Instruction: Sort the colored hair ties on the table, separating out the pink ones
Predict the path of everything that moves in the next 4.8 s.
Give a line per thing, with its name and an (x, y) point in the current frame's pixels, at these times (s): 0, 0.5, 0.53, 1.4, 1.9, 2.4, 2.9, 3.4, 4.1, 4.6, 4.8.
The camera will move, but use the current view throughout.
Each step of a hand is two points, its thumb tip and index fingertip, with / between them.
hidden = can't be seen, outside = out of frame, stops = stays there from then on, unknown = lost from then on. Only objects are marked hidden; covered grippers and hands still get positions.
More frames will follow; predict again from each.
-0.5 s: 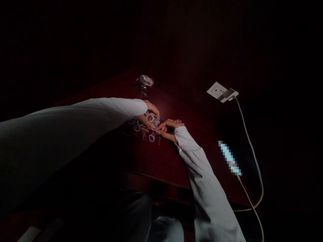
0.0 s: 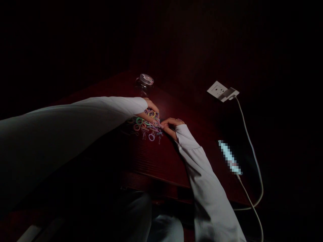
small bunch of pink hair ties: (161, 126) (163, 126) (163, 126) (161, 128) (161, 127) (163, 122) (166, 119) (167, 118) (161, 129) stops
left hand: (154, 121)/(158, 120) (154, 120)/(157, 120) (154, 120)/(157, 119) (156, 118)/(157, 117) (156, 118)/(157, 117) stops
right hand: (154, 124)/(158, 128) (158, 125)/(159, 129) (158, 127)/(159, 129) (156, 127)/(158, 129) (157, 127)/(157, 129) (158, 121)/(160, 125) (163, 118)/(162, 122) (165, 115)/(161, 120) (155, 128)/(157, 128) (155, 133)/(156, 131) (154, 130)/(157, 130)

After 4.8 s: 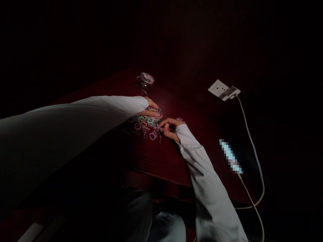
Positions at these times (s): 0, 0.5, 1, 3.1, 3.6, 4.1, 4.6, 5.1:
pile of multicolored hair ties: (149, 123) (149, 123) (149, 123) (149, 123) (149, 123) (149, 123) (149, 123) (138, 115)
small bunch of pink hair ties: (161, 128) (161, 127) (162, 127) (184, 126) (182, 126) (182, 126) (182, 126) hidden
right hand: (154, 129)/(158, 129) (156, 126)/(157, 127) (157, 127)/(158, 128) (185, 126)/(184, 125) (188, 122)/(188, 120) (214, 117)/(207, 115) (202, 115)/(197, 115) (129, 124)/(130, 103)

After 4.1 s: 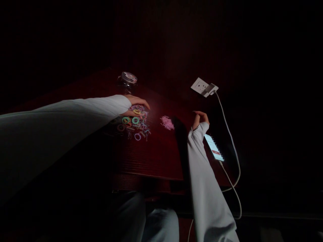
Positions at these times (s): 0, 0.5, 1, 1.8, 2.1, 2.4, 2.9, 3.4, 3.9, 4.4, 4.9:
pile of multicolored hair ties: (133, 123) (133, 123) (120, 116) (129, 114) (131, 114) (134, 116) (131, 116) (130, 116) (130, 117) (127, 117) (123, 117)
left hand: (143, 115)/(148, 111) (140, 108)/(142, 107) (129, 88)/(131, 92) (133, 90)/(130, 100) (134, 90)/(130, 102) (134, 89)/(134, 100) (135, 81)/(141, 102) (137, 83)/(137, 96) (137, 81)/(146, 98) (133, 73)/(143, 95) (136, 80)/(142, 103)
right hand: (196, 113)/(190, 111) (185, 111)/(181, 112) (112, 126)/(111, 105) (130, 98)/(132, 97) (141, 94)/(141, 95) (147, 94)/(148, 96) (134, 102)/(138, 101) unknown

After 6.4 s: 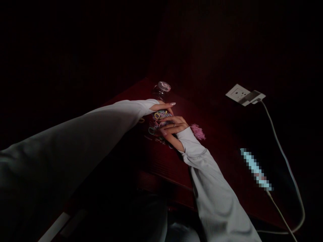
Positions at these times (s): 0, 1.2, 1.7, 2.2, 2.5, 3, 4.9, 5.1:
few thin pink hair ties: hidden hidden (173, 112) (177, 112) (175, 114) (178, 111) stops
left hand: (176, 102)/(173, 118) (175, 100)/(173, 111) (179, 101)/(173, 110) (182, 109)/(173, 116) (180, 104)/(168, 113) (178, 109)/(168, 114) (178, 117)/(173, 117) (178, 117)/(175, 117)
right hand: (158, 130)/(154, 139) (157, 122)/(155, 121) (169, 110)/(165, 113) (175, 107)/(170, 115) (173, 108)/(170, 115) (177, 107)/(172, 112) unknown

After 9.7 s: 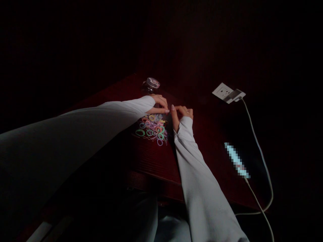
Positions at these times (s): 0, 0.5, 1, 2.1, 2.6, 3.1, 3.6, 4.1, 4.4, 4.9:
few thin pink hair ties: (171, 110) (170, 110) (182, 107) (172, 109) (173, 109) (170, 109) (170, 109) (164, 113) (155, 119) (155, 119)
left hand: (172, 112)/(167, 116) (170, 113)/(165, 117) (170, 109)/(163, 115) (171, 110)/(167, 113) (170, 109)/(165, 113) (167, 108)/(162, 112) (165, 108)/(161, 110) (167, 101)/(156, 109) stops
right hand: (168, 103)/(168, 112) (171, 105)/(170, 113) (186, 100)/(179, 110) (172, 103)/(168, 113) (174, 103)/(169, 113) (171, 104)/(169, 113) (170, 104)/(169, 114) (161, 108)/(160, 118) (150, 117)/(149, 124) (148, 118)/(148, 123)

